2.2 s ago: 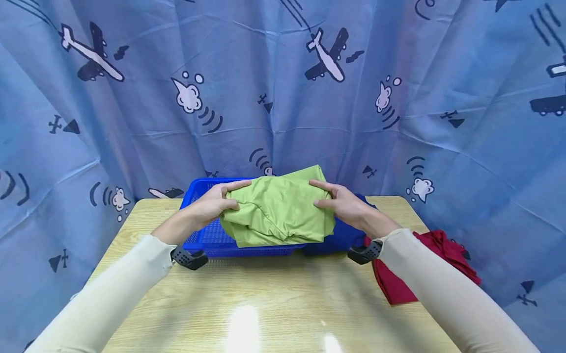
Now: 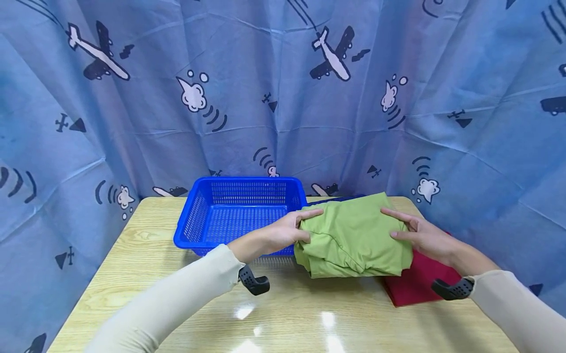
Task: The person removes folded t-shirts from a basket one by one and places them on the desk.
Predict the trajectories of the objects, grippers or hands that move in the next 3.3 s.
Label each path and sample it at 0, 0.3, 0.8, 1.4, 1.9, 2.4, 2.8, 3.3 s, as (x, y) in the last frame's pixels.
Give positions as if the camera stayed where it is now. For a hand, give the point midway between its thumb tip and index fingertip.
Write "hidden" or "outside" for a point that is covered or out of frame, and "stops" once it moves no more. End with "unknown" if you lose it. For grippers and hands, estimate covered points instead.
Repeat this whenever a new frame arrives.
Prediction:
folded light green t-shirt: (354, 237) (356, 249) (362, 264) (348, 280) (344, 282) stops
left hand: (326, 225) (333, 239) (337, 258) (319, 273) (315, 275) (316, 276) (314, 277) (309, 272)
right hand: (393, 222) (395, 236) (398, 249) (385, 266) (381, 269) (384, 265) (386, 264) (391, 257)

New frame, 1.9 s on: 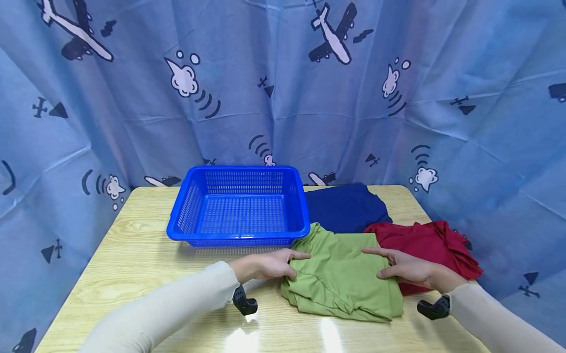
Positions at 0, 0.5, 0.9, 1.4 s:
right hand: (379, 260) (382, 256) (385, 255) (390, 248)

